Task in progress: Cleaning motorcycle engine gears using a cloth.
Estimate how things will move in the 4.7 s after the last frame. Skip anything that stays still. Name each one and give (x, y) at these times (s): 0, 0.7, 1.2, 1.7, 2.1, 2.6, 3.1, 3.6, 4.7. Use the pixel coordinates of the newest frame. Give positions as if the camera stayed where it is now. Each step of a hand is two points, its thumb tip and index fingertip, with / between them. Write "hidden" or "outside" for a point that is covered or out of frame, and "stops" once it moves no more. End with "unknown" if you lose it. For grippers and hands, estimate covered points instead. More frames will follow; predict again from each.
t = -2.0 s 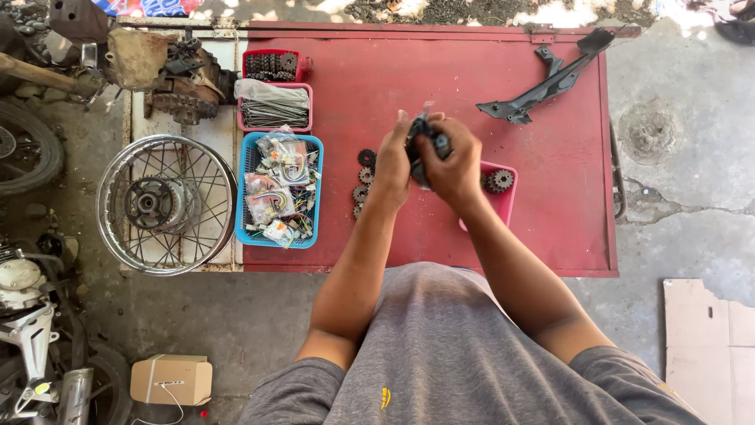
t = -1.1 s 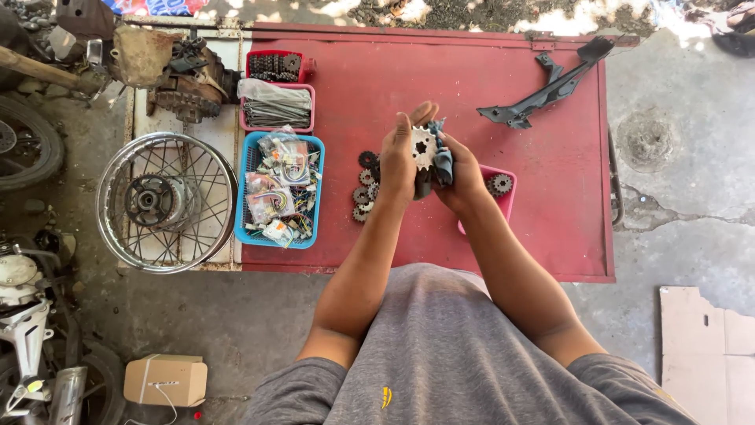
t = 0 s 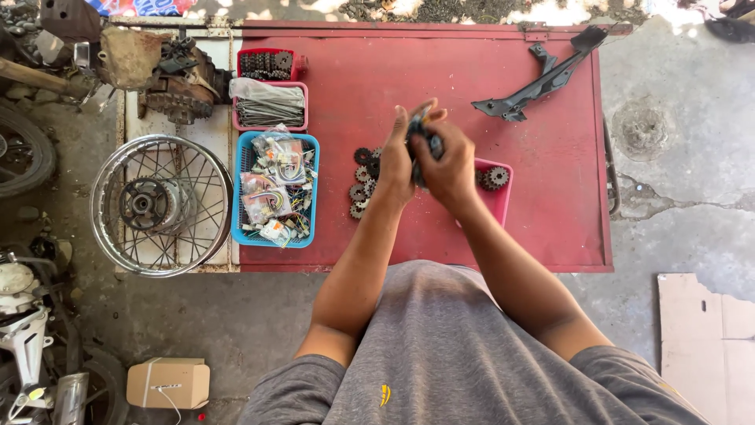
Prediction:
left hand: (394, 108)/(431, 101) (388, 102)/(424, 87) (364, 102)/(421, 89) (355, 94)/(410, 88) (365, 105)/(420, 95) (381, 106)/(428, 101) (394, 108)/(436, 103) (402, 114)/(442, 107) (399, 117)/(419, 107)
right hand: (413, 140)/(421, 134) (396, 141)/(405, 134) (419, 136)/(423, 133) (411, 146)/(418, 140) (419, 132)/(426, 131) (409, 154)/(419, 151) (404, 156)/(412, 155) (417, 143)/(424, 142) (417, 145)/(425, 143)

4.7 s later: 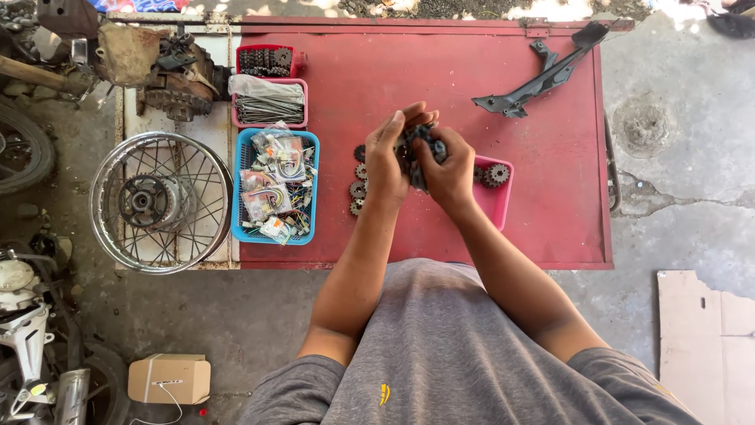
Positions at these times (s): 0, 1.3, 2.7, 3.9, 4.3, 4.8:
blue-grey cloth: (421, 152) (429, 143) (440, 165) (438, 161) (423, 169) (431, 175)
left hand: (398, 116)/(418, 105) (406, 119)/(430, 106) (417, 116)/(444, 106) (405, 131)/(453, 144) (387, 140)/(431, 135) (393, 137)/(436, 148)
right hand: (416, 144)/(424, 142) (418, 135)/(427, 131) (448, 144)/(443, 156) (428, 156)/(433, 156) (415, 169)/(418, 164) (423, 172)/(424, 171)

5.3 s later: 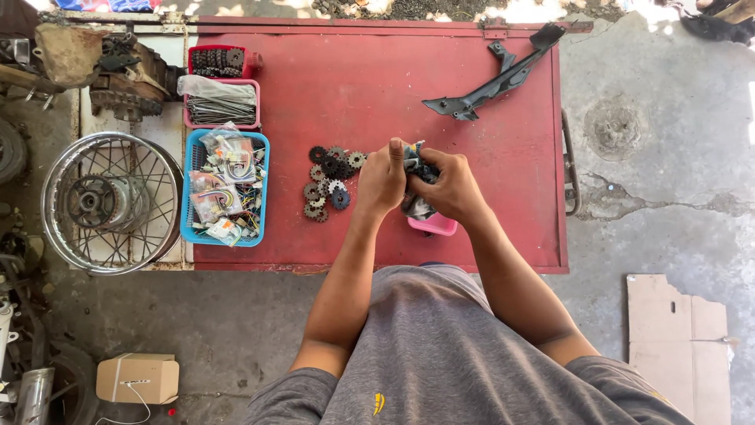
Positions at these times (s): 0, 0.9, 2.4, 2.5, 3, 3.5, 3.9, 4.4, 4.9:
blue-grey cloth: (419, 177) (435, 177) (437, 165) (439, 169) (434, 177) (431, 180) (419, 174) (429, 146) (398, 175)
left hand: (393, 140)/(411, 168) (406, 140)/(416, 154) (416, 147)/(421, 160) (409, 144)/(416, 160) (407, 150)/(413, 159) (402, 148)/(408, 154) (411, 147)/(426, 145) (413, 144)/(426, 138) (394, 142)/(416, 132)
right hand: (409, 181)/(414, 176) (431, 172)/(433, 171) (435, 161)/(437, 155) (435, 163)/(437, 159) (427, 177)/(432, 173) (422, 181)/(431, 178) (416, 167)/(423, 161) (426, 142)/(432, 134) (402, 155)/(402, 172)

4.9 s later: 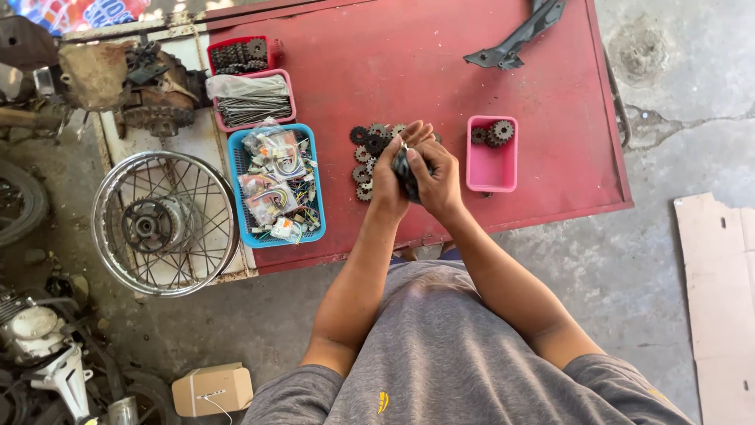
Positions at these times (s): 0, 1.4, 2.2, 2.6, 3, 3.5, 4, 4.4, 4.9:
blue-grey cloth: (407, 172) (471, 209) (455, 197) (454, 197) (449, 205) (444, 207) (447, 212) (450, 193) (472, 104)
brass-coloured sprocket: hidden (471, 143) (450, 113) (459, 104) stops
black sprocket: (357, 207) (357, 207) (357, 207) (357, 207) (357, 207) (357, 207) (435, 193) (436, 181) (445, 148)
left hand: (397, 137)/(418, 122) (459, 185)/(451, 174) (452, 178)/(443, 166) (448, 181)/(448, 175) (435, 195)/(436, 191) (430, 196)/(425, 196) (433, 195)/(426, 196) (437, 176)/(440, 182) (442, 130)/(443, 140)
right hand: (408, 151)/(410, 168) (468, 187)/(471, 177) (455, 176)/(456, 169) (454, 177)/(450, 176) (447, 183)/(444, 183) (438, 194)/(441, 177) (435, 200)/(441, 188) (441, 174)/(439, 170) (484, 64)/(477, 66)

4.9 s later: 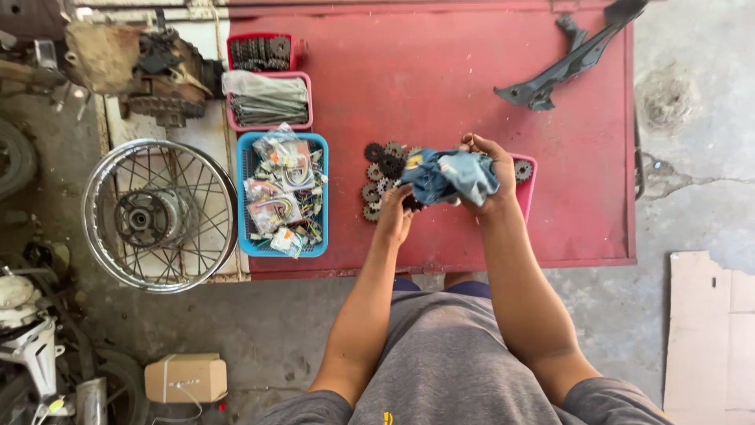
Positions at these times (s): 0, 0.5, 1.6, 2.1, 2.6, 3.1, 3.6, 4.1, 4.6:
blue-grey cloth: (449, 177) (433, 179) (474, 110) (465, 105) (492, 102) (504, 99) (486, 141) (513, 132) (516, 133)
black sprocket: (412, 202) hidden hidden hidden hidden hidden (474, 74) (457, 84) (487, 72)
left hand: (413, 182)/(412, 191) (447, 137)/(466, 136) (451, 66)/(457, 36) (411, 60)/(467, 31) (448, 62)/(484, 48) (461, 64)/(504, 43) (440, 51)/(507, 12) (414, 45)/(492, 15) (456, 57)/(507, 29)
right hand: (476, 138)/(468, 136) (435, 182)/(445, 139) (462, 145)/(480, 66) (454, 112)/(467, 88) (471, 104)/(487, 96) (500, 89)/(516, 82) (455, 136)/(472, 120) (513, 124)/(522, 113) (486, 130)/(503, 115)

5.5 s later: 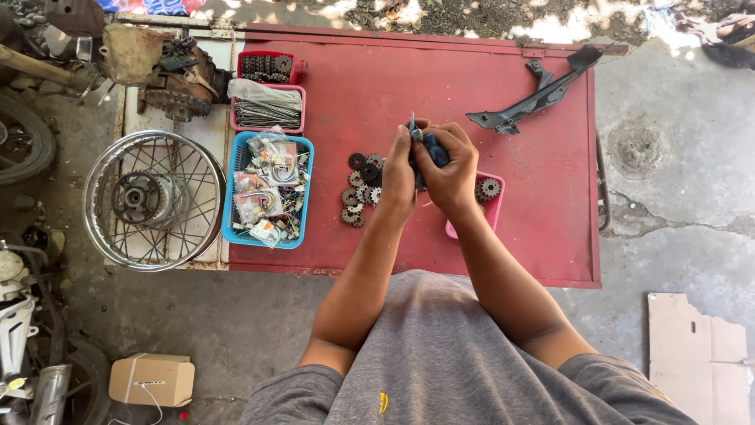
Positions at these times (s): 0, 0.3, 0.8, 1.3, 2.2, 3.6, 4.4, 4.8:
blue-grey cloth: (428, 153) (417, 172) (418, 163) (423, 163) (427, 159) (425, 156) (407, 171) (415, 167)
left hand: (400, 132)/(425, 124) (374, 135)/(398, 126) (366, 143)/(393, 131) (396, 147)/(421, 138) (397, 136)/(419, 118) (378, 138)/(402, 147) (384, 134)/(417, 134) (381, 140)/(415, 132)
right hand: (412, 145)/(416, 138) (407, 169)/(409, 162) (409, 158)/(412, 153) (407, 155)/(415, 153) (408, 160)/(418, 150) (419, 149)/(421, 148) (409, 176)/(410, 160) (411, 169)/(414, 157)

